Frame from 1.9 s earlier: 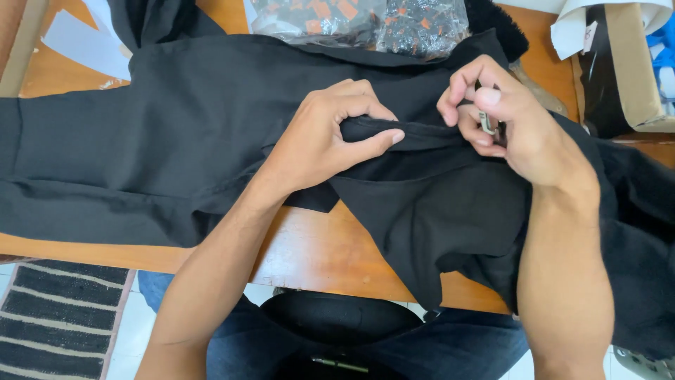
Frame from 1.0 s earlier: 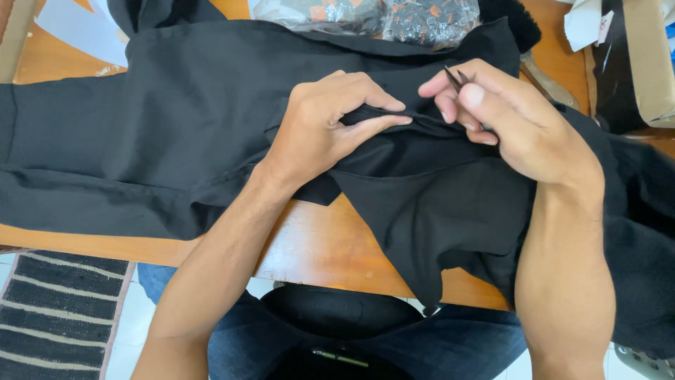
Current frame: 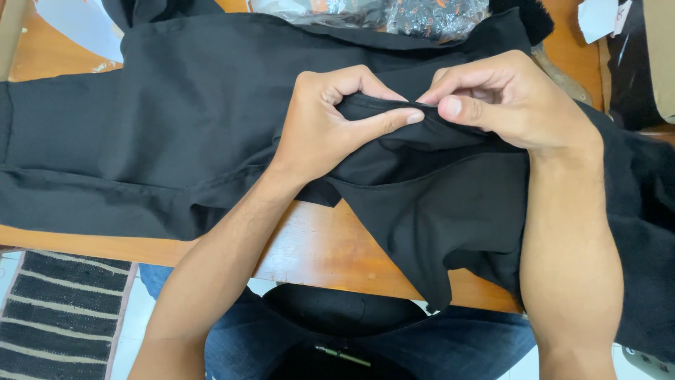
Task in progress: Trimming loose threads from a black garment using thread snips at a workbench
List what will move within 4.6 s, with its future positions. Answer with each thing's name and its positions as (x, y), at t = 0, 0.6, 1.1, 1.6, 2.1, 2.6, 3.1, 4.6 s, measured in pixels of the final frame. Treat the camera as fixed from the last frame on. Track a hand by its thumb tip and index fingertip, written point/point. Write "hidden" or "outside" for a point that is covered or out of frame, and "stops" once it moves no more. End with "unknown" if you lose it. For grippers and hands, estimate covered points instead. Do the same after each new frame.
metal thread snips: (435, 104) (431, 99) (428, 97) (433, 91) (429, 97) (444, 95) (429, 101) (458, 106)
left hand: (418, 115)/(403, 108) (416, 111)/(399, 109) (415, 110)/(395, 111) (412, 109)/(395, 110) (414, 109)/(396, 110) (414, 109)/(397, 109) (415, 113)/(401, 111) (417, 125)/(387, 120)
right hand: (443, 109)/(422, 108) (437, 107)/(423, 100) (431, 105)/(420, 98) (434, 99)/(421, 91) (432, 104)/(422, 96) (433, 107)/(421, 93) (431, 107)/(418, 97) (431, 120)/(418, 108)

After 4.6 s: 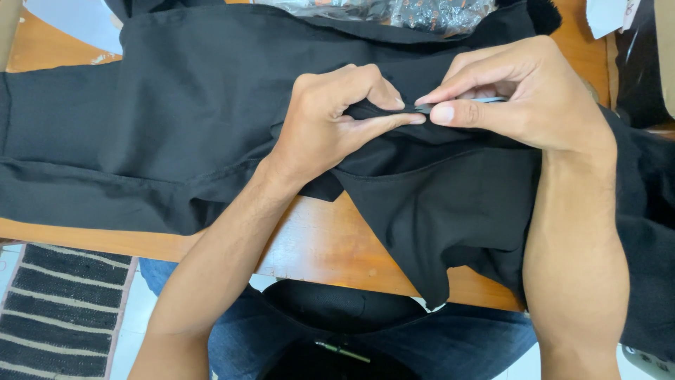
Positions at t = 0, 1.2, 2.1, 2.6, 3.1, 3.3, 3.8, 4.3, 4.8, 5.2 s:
black garment: (367, 154) (369, 159) (370, 161) (369, 159) (371, 149) (371, 168) (374, 161) (377, 171) (377, 173) (378, 167)
metal thread snips: (462, 102) (460, 106) (464, 111) (446, 96) (473, 92) (470, 112) (465, 112) (466, 121) (462, 120) (468, 117)
left hand: (420, 122)/(389, 116) (417, 130)/(391, 127) (416, 132)/(396, 128) (420, 129)/(392, 122) (337, 21)/outside (389, 164)/(405, 85) (349, 98)/(356, 117) (413, 139)/(407, 118) (390, 142)/(395, 135) (369, 139)/(355, 156)
right hand: (434, 116)/(421, 104) (442, 124)/(428, 100) (439, 127)/(429, 116) (447, 99)/(432, 94) (432, 122)/(447, 116) (429, 141)/(443, 133) (437, 129)/(471, 131) (440, 137)/(462, 142) (435, 133)/(469, 137) (435, 133)/(456, 134)

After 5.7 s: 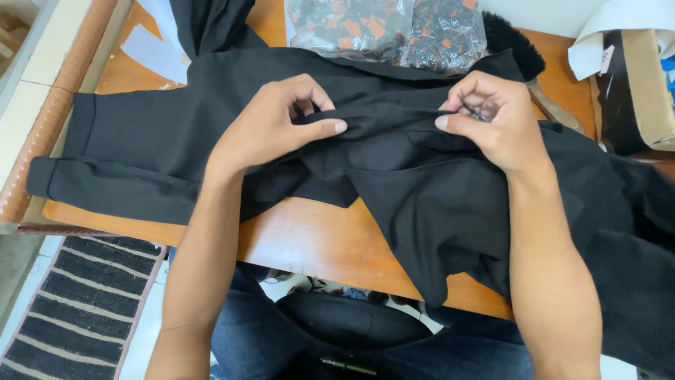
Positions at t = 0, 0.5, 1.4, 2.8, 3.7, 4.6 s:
black garment: (380, 164) (388, 155) (387, 145) (378, 164) (382, 173) (382, 174)
metal thread snips: (474, 110) (530, 91) (574, 83) (476, 121) (476, 133) (478, 130)
left hand: (342, 124)/(326, 121) (353, 116)/(318, 119) (326, 87)/(325, 83) (393, 135)/(400, 133) (410, 153)/(412, 146) (410, 151)/(420, 149)
right hand: (439, 121)/(452, 113) (489, 117)/(486, 104) (525, 108)/(529, 90) (426, 140)/(434, 125) (427, 158)/(439, 143) (429, 156)/(437, 140)

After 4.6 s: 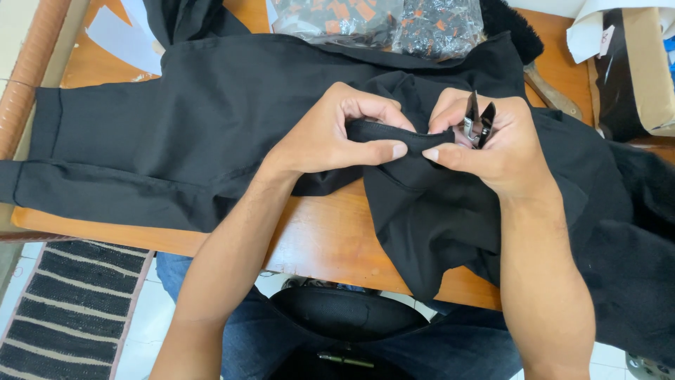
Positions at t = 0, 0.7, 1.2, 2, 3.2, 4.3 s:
metal thread snips: (478, 122) (477, 119) (476, 108) (457, 146) (459, 143) (465, 149)
left hand: (406, 148)/(416, 145) (411, 146)/(418, 140) (406, 119)/(412, 130) (402, 142)/(417, 129) (407, 141)/(421, 130) (405, 139)/(420, 135)
right hand: (425, 151)/(434, 134) (425, 147)/(434, 131) (424, 133)/(432, 117) (433, 136)/(439, 113) (438, 131)/(445, 107) (439, 136)/(450, 125)

